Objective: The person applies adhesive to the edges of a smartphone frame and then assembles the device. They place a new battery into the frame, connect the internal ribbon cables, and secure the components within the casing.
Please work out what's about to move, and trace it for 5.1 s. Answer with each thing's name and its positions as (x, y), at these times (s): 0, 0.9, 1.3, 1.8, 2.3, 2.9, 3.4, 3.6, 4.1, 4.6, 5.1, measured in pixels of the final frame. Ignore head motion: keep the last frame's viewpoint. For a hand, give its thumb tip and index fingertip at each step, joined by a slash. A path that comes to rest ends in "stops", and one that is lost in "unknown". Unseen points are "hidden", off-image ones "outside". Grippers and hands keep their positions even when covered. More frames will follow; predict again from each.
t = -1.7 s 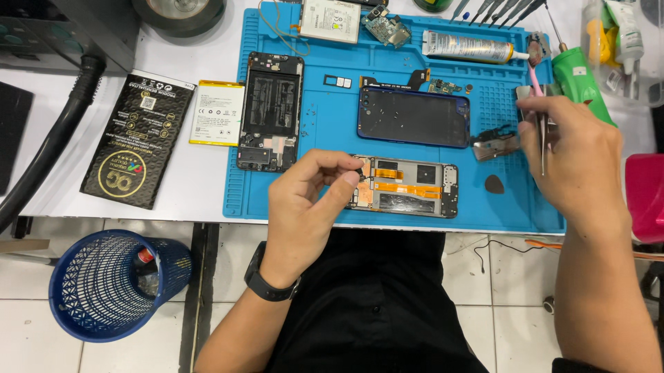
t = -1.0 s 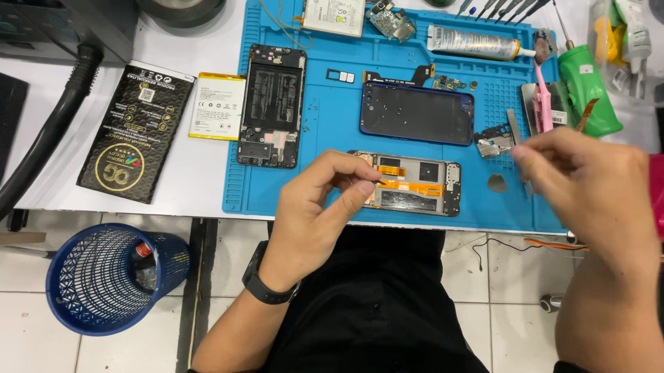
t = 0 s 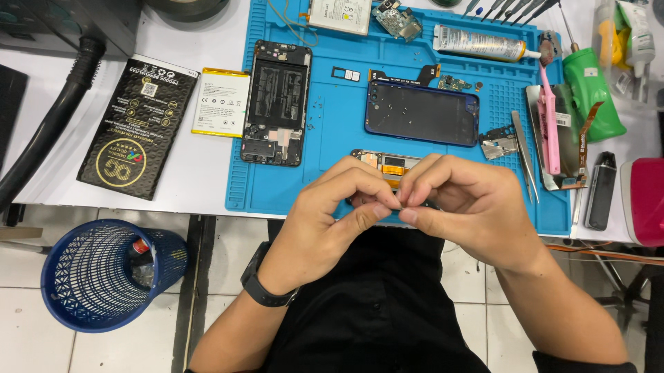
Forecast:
tiny dark phone component: (398, 208) (353, 171) hidden hidden hidden hidden hidden hidden hidden hidden hidden
left hand: (385, 205)/(395, 206) (334, 189)/(347, 172) (330, 191)/(348, 172) (328, 189)/(347, 175) (332, 186)/(346, 177) (340, 187)/(354, 175) (336, 189)/(358, 170) (338, 188)/(356, 167) (352, 198)/(374, 172) (373, 192)/(379, 176) (372, 190)/(384, 174)
right hand: (404, 218)/(413, 205) (360, 177)/(362, 171) (371, 188)/(361, 175) (364, 188)/(357, 174) (366, 195)/(368, 174) (368, 193)/(368, 175) (368, 193)/(369, 175) (367, 192)/(367, 176) (453, 181)/(450, 170) (402, 204)/(400, 177) (390, 209)/(391, 178)

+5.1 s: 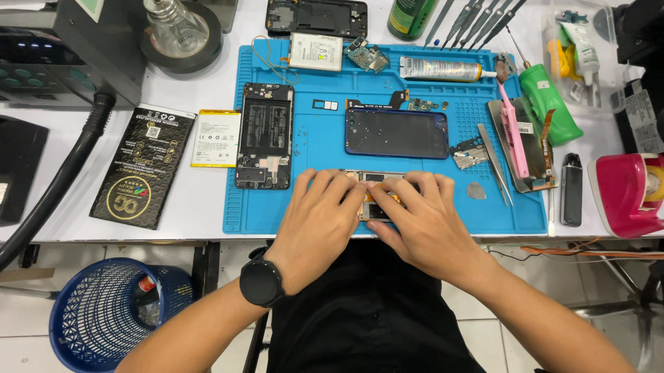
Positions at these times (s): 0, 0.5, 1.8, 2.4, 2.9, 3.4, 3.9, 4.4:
white battery with yellow edges: (216, 139) (216, 139) (216, 139) (206, 140) (182, 139) (487, 124) (505, 187) (431, 194)
left hand: (353, 203)/(363, 187) (354, 207)/(362, 188) (362, 221)/(358, 187) (352, 224)/(342, 209) (349, 223)/(337, 210) (348, 211)/(356, 194) (376, 201)/(377, 211) (317, 154)/(314, 158)
right hand: (372, 219)/(371, 191) (367, 225)/(371, 191) (428, 120)/(416, 111) (214, 171)/(225, 114) (194, 133)/(173, 109) (498, 119)/(498, 96) (516, 186)/(518, 167) (438, 193)/(440, 159)

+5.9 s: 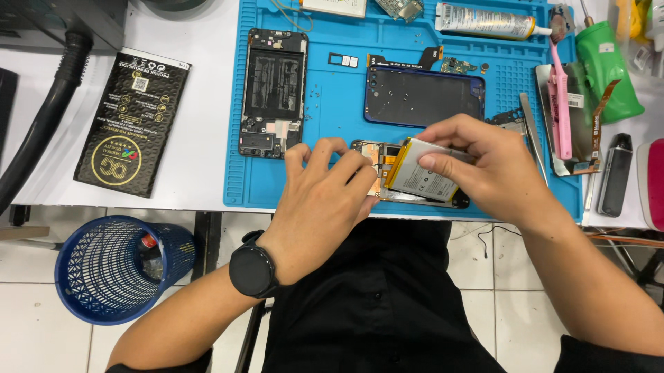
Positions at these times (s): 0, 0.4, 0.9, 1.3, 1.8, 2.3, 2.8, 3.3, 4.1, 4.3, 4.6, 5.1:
open smartphone frame with orange ribbon cables: (390, 169) (390, 169) (390, 169) (390, 169) (390, 169) (390, 169) (390, 169) (390, 169) (390, 169) (390, 169) (415, 170) (395, 231)
white battery with yellow edges: (430, 172) (426, 176) (421, 175) (420, 174) (419, 173) (417, 173) (413, 174) (419, 174) (412, 175) (412, 175) (424, 174) (398, 248)
left hand: (371, 194)/(366, 179) (372, 194)/(364, 175) (373, 197)/(363, 176) (373, 196)/(377, 163) (372, 197)/(377, 162) (372, 198)/(376, 163) (372, 196)/(378, 167) (372, 195)/(377, 165) (369, 199)/(373, 153) (374, 197)/(377, 132) (388, 199)/(374, 103) (389, 197)/(381, 207)
right hand: (423, 160)/(422, 145) (420, 163)/(415, 150) (403, 197)/(403, 141) (403, 195)/(400, 142) (404, 195)/(404, 146) (402, 211)/(400, 144) (402, 208)/(402, 154) (427, 200)/(446, 160) (421, 165)/(416, 146) (414, 164)/(407, 139) (439, 167)/(441, 155) (436, 222)/(432, 196)

